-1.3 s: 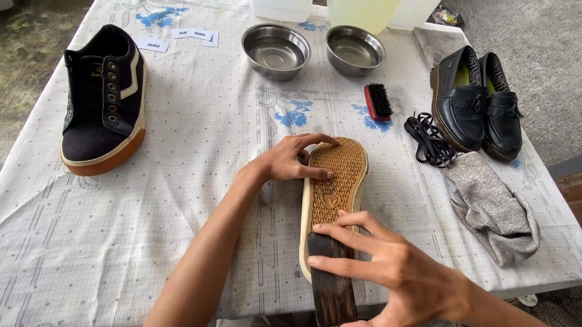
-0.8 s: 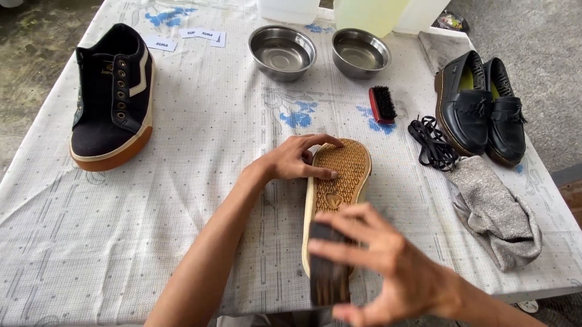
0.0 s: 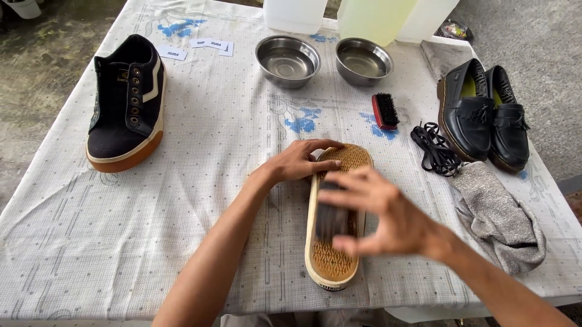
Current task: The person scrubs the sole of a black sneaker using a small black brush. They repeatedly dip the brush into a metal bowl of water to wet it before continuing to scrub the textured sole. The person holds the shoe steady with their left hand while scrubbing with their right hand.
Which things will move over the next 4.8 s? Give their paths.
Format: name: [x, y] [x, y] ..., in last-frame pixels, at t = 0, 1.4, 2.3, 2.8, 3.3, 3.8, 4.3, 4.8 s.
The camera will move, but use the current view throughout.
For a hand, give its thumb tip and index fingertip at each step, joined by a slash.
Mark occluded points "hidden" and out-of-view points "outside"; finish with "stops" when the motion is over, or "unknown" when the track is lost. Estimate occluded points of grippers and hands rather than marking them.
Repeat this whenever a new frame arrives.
dark wooden-backed scrub brush: [333, 213] [322, 248] [349, 194] [356, 207] [361, 228] [369, 231] [367, 233] [366, 241]
left hand: [340, 163]/[345, 146] [334, 151]/[343, 146] stops
right hand: [338, 244]/[320, 196] [330, 294]/[307, 231] [347, 227]/[341, 176] [354, 245]/[350, 189] [357, 269]/[355, 209] [363, 271]/[362, 214] [363, 275]/[361, 215] [364, 289]/[358, 224]

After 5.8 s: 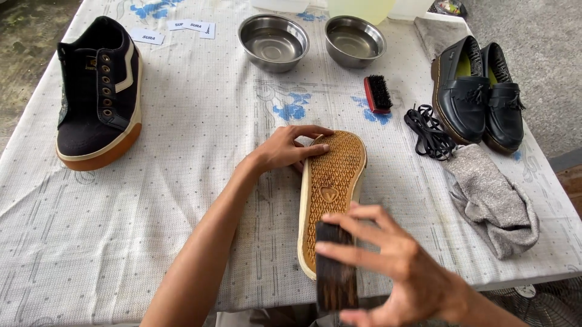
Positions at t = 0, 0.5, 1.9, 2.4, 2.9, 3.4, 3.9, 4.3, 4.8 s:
dark wooden-backed scrub brush: [336, 266] [355, 222] [363, 149] [354, 158] [347, 195] [351, 207] [362, 173] [363, 160] [355, 213]
left hand: [327, 148]/[332, 133] [329, 147]/[331, 131] [329, 146]/[331, 130] [330, 147]/[332, 131] [330, 146]/[332, 131] [328, 147]/[334, 134] [330, 148]/[332, 131] [331, 152]/[331, 130] [326, 161]/[335, 133]
right hand: [337, 314]/[320, 248] [355, 265]/[336, 208] [359, 172]/[367, 139] [349, 183]/[352, 147] [345, 235]/[336, 184] [351, 245]/[340, 190] [359, 208]/[356, 161] [362, 189]/[359, 148] [358, 254]/[340, 191]

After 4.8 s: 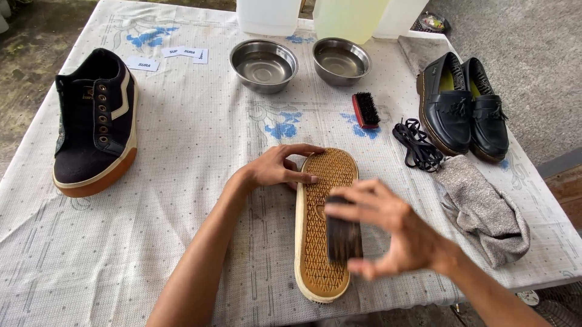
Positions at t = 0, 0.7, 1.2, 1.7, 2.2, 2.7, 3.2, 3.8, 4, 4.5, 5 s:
dark wooden-backed scrub brush: [344, 230] [345, 202] [321, 220] [317, 227] [339, 171] [336, 164] [326, 205] [331, 200] [356, 159] [358, 158] [355, 171]
left hand: [315, 179]/[324, 150] [319, 177]/[323, 150] [314, 175]/[323, 152] [315, 167]/[319, 150] [316, 167]/[319, 151] [316, 163]/[323, 150] [311, 158]/[318, 147] [309, 155]/[316, 147] [315, 158]/[322, 149] stops
right hand: [349, 270]/[329, 209] [343, 237]/[338, 187] [319, 261]/[311, 199] [318, 270]/[308, 211] [330, 198]/[341, 162] [331, 186]/[341, 152] [325, 242]/[312, 191] [331, 237]/[321, 187] [353, 180]/[356, 145] [359, 178]/[354, 148] [358, 195]/[346, 158]

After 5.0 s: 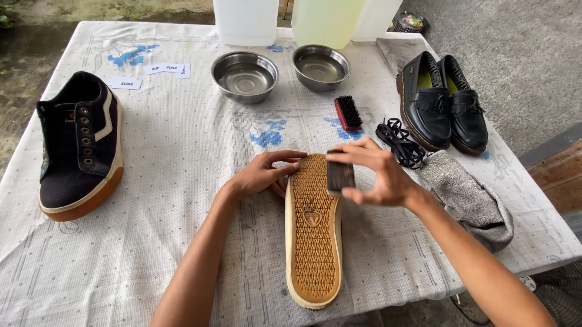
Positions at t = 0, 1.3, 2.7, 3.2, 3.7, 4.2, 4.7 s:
dark wooden-backed scrub brush: [340, 173] [323, 149] [314, 154] [328, 152] [330, 153] [338, 172] [345, 160]
left hand: [299, 164]/[305, 154] [299, 180]/[298, 146] [299, 223]/[298, 187] [301, 223]/[297, 187] [302, 220]/[302, 165] [307, 217]/[313, 156] [308, 222]/[318, 159]
right hand: [344, 196]/[331, 161] [313, 160]/[328, 144] [309, 171]/[314, 144] [322, 166]/[325, 143] [326, 173]/[328, 145] [336, 193]/[339, 158] [342, 177]/[343, 150]

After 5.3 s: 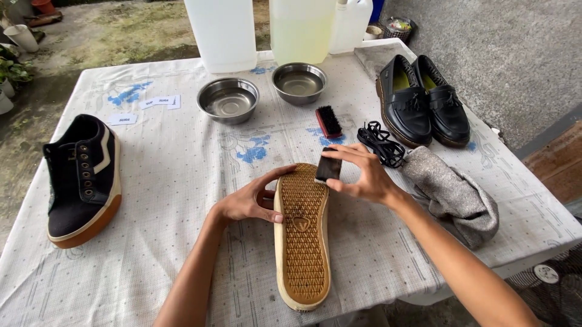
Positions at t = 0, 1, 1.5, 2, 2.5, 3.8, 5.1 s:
black sneaker with tan textured sole: [302, 233] [300, 193] [286, 172] [279, 191] [280, 203] [287, 193] [278, 195]
dark wooden-backed scrub brush: [328, 167] [357, 165] [345, 168] [327, 178] [325, 174] [317, 209] [279, 210]
left hand: [282, 227]/[297, 167] [273, 167]/[251, 133] [261, 180]/[216, 183] [251, 239]/[233, 170] [285, 203]/[283, 165] [290, 196]/[284, 163] [267, 171]/[259, 154]
right hand: [328, 186]/[322, 158] [369, 197]/[352, 153] [341, 193]/[347, 154] [319, 205]/[327, 168] [318, 201]/[327, 165] [319, 243]/[310, 201] [285, 238]/[262, 202]

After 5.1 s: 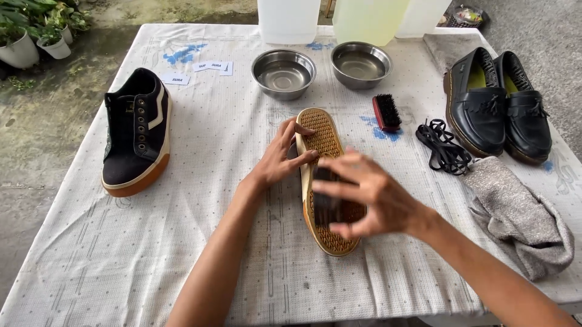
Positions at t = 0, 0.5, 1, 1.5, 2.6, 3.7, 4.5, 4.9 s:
dark wooden-backed scrub brush: [328, 198] [336, 156] [327, 188] [316, 236] [323, 196] [328, 227] [353, 224] [365, 215]
left hand: [319, 155]/[311, 135] [320, 153]/[313, 134] [320, 153]/[313, 133] [314, 153]/[313, 122] [318, 152]/[319, 135] stops
right hand: [329, 228]/[312, 187] [335, 189]/[328, 149] [333, 223]/[311, 181] [325, 266]/[300, 231] [327, 231]/[310, 188] [335, 260]/[313, 222] [347, 260]/[347, 211] [355, 251]/[354, 208]

